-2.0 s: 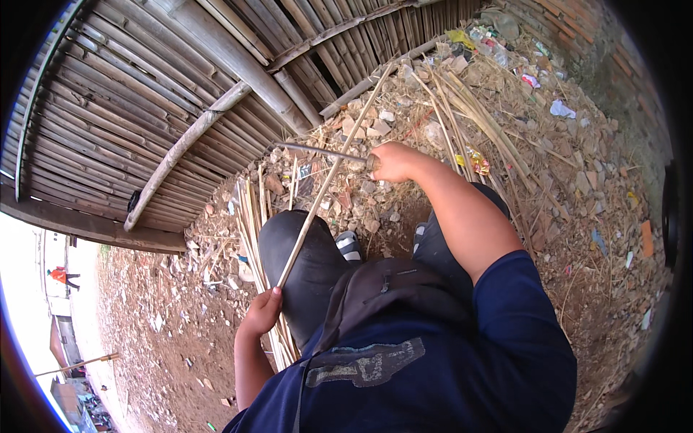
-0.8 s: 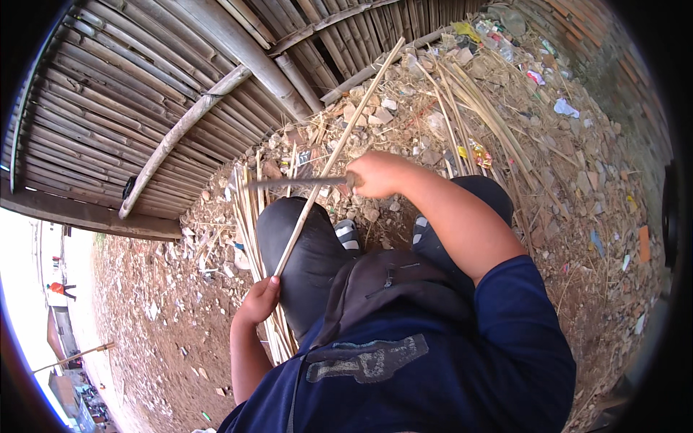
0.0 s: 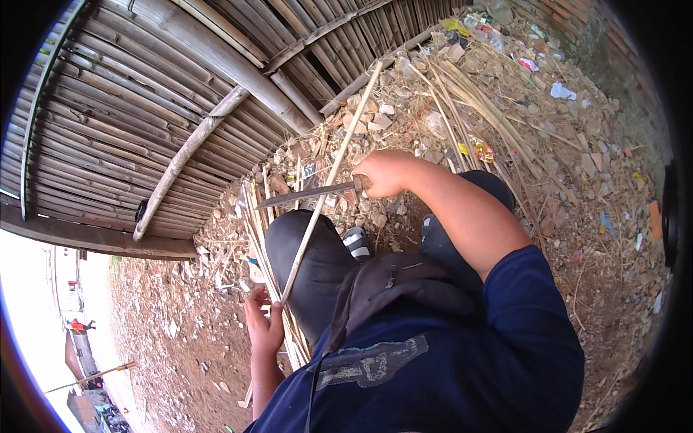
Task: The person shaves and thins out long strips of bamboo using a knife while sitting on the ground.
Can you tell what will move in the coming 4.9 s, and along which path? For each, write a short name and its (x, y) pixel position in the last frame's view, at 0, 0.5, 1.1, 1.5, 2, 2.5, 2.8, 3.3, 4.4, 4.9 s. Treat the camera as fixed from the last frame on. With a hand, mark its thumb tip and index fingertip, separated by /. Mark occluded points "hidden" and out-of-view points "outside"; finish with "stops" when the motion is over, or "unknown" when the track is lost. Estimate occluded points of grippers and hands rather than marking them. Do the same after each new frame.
long knife with wooden handle: (319, 192) (327, 152) (322, 157) (317, 168) (322, 166) (319, 185) (335, 151) (344, 141) (321, 155) (332, 124)
pale bamboo strip: (319, 206) (324, 197) (311, 194) (331, 207) (321, 203) (330, 207) (334, 206) (333, 205) (328, 201) (323, 198)
left hand: (277, 304)/(263, 292) (291, 293)/(285, 299) (288, 296)/(285, 307) (292, 300)/(290, 313) (292, 298)/(290, 310) (298, 299)/(291, 309) (298, 297)/(292, 308) (298, 297)/(292, 307) (295, 296)/(291, 307) (292, 295)/(290, 308)
right hand: (373, 195)/(368, 184) (373, 175)/(374, 163) (369, 176)/(369, 165) (367, 188)/(368, 173) (369, 186)/(369, 171) (370, 194)/(371, 183) (374, 177)/(375, 167) (375, 171)/(377, 159) (370, 177)/(372, 165) (372, 159)/(376, 149)

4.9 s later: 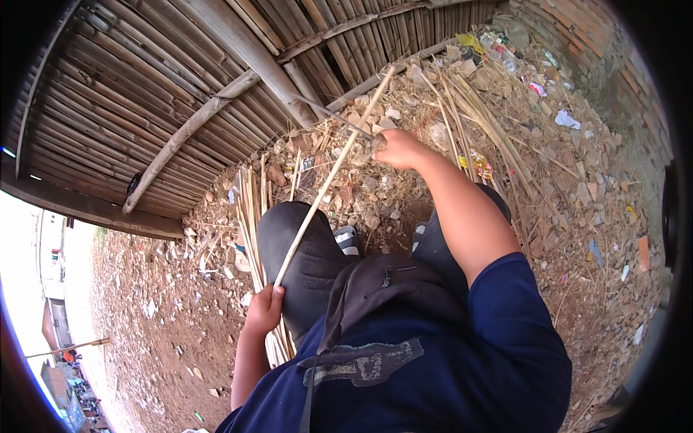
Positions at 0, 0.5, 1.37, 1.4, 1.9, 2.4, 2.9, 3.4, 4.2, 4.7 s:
long knife with wooden handle: (342, 120) (345, 122) (309, 202) (307, 207) (314, 171) (325, 152) (340, 126) (359, 115) (327, 163) (333, 148)
pale bamboo strip: (323, 192) (328, 191) (323, 186) (322, 188) (324, 185) (322, 188) (322, 190) (324, 191) (304, 188) (314, 195)
right hand: (377, 160)/(382, 151) (377, 159)/(383, 149) (365, 204)/(363, 195) (365, 204)/(364, 195) (368, 187)/(366, 180) (372, 178)/(373, 172) (379, 162)/(382, 154) (389, 151)/(392, 142) (384, 180)/(380, 164) (379, 176)/(378, 162)

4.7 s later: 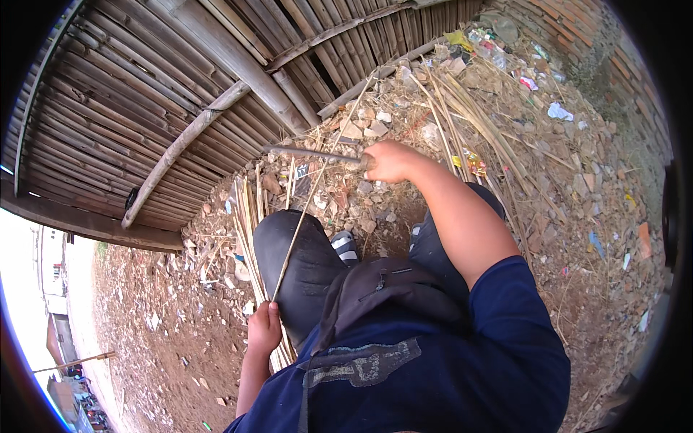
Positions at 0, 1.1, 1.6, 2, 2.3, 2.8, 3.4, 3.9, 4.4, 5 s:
long knife with wooden handle: (324, 155) (321, 154) (325, 148) (325, 180) (311, 166) (324, 161) (304, 207) (313, 198) (423, 85) (409, 86)
pale bamboo strip: (307, 202) (314, 202) (314, 200) (312, 203) (310, 203) (313, 211) (308, 216) (310, 215) (227, 250) (253, 262)
left hand: (274, 303)/(274, 313) (277, 297)/(278, 308) (278, 295)/(276, 306) (278, 293)/(277, 305) (277, 293)/(275, 306) (267, 304)/(272, 322) (267, 320)/(271, 337) (264, 321)/(269, 337) (231, 327)/(238, 338) (281, 321)/(261, 321)
right hand: (371, 180)/(370, 166) (365, 180)/(368, 169) (360, 180)/(365, 166) (360, 200)/(363, 192) (359, 188)/(361, 180) (370, 182)/(372, 172) (359, 199)/(359, 191) (366, 193)/(367, 182) (407, 115)/(415, 119) (400, 125)/(408, 127)

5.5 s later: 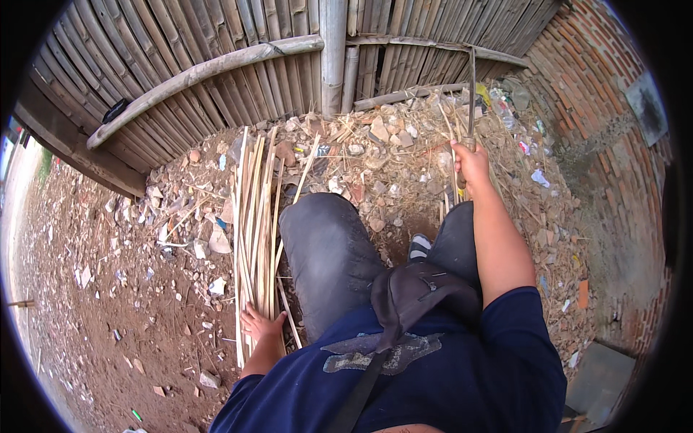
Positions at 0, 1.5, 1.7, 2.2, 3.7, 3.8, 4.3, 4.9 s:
long knife with wooden handle: (472, 105) (455, 272) (448, 269) (448, 269) hidden hidden hidden hidden
left hand: (284, 316)/(245, 303) (253, 301)/(219, 289) (263, 293)/(232, 281) (273, 297)/(243, 284) (282, 318)/(261, 308) (282, 318)/(262, 309) (284, 321)/(267, 312) (284, 323)/(268, 315)
right hand: (453, 142)/(457, 146) (455, 291)/(459, 290) (447, 290)/(448, 291) (443, 288)/(436, 290) (456, 303)/(460, 300) (458, 303)/(463, 300) (463, 303)/(467, 304) (450, 311)/(452, 308)

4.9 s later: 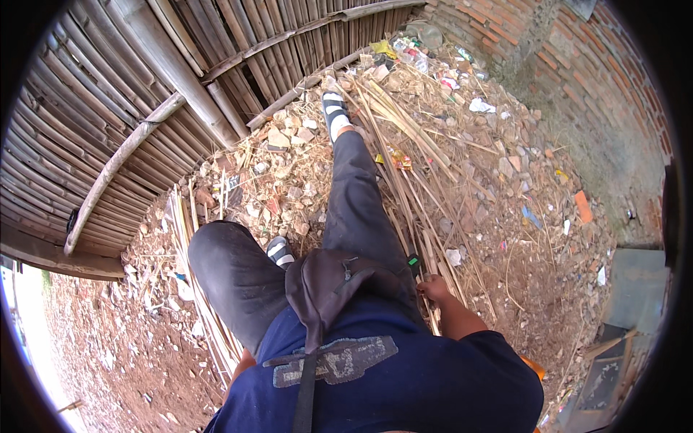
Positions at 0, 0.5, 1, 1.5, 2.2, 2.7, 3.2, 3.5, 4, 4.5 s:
long bamboo strip with dark back: hidden hidden hidden (416, 221) (443, 190) (430, 126) (442, 105) (437, 119) (461, 112) (477, 49)
brownish bamboo strip: hidden hidden hidden hidden (447, 212) (439, 126) (452, 112) (438, 125) (467, 125) (471, 145)
left hand: (261, 344)/(249, 341) (261, 345)/(251, 342) (261, 345)/(252, 342) (262, 343)/(253, 340) (206, 318)/(204, 317) (321, 201)/(320, 175) (435, 157)/(427, 140) (448, 153)/(439, 145) (475, 143)/(465, 143) (483, 34)/(475, 38)
right hand: (418, 286)/(421, 282) (415, 287)/(414, 288) (415, 284)/(413, 285) (424, 282)/(432, 274) (447, 262)/(446, 251) (443, 236)/(437, 220) (450, 241)/(446, 221) (451, 242)/(451, 222) (462, 245)/(458, 227) (479, 235)/(484, 225)

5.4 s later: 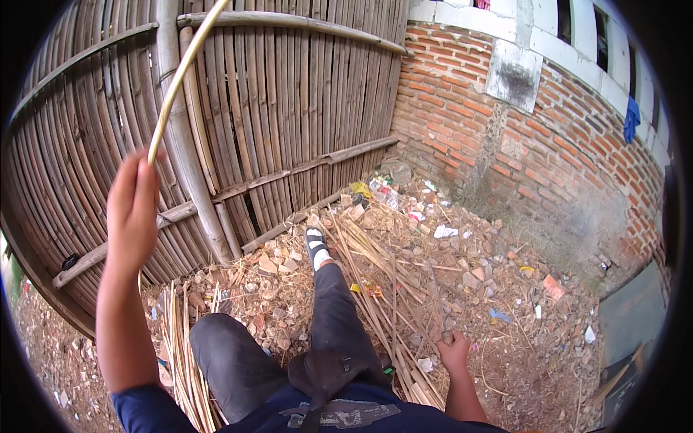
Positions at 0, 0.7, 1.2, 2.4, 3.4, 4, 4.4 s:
long knife with wooden handle: (437, 316) (351, 238) (238, 302) (237, 291) (249, 264) (253, 264) (239, 303)
long bamboo strip with dark back: (155, 146) (183, 282) (217, 335) (224, 343) (226, 338) (217, 337) (231, 348)
left hand: (143, 165)/(157, 154) (179, 356)/(187, 360) (209, 378)/(203, 376) (214, 375)/(208, 375) (206, 373)/(203, 373) (205, 372)/(201, 374) (213, 382)/(208, 388)
right hand: (440, 338)/(445, 334) (355, 277)/(362, 265) (277, 307)/(268, 294) (281, 298)/(280, 293) (283, 288)/(282, 282) (286, 284)/(285, 279) (284, 301)/(279, 297)

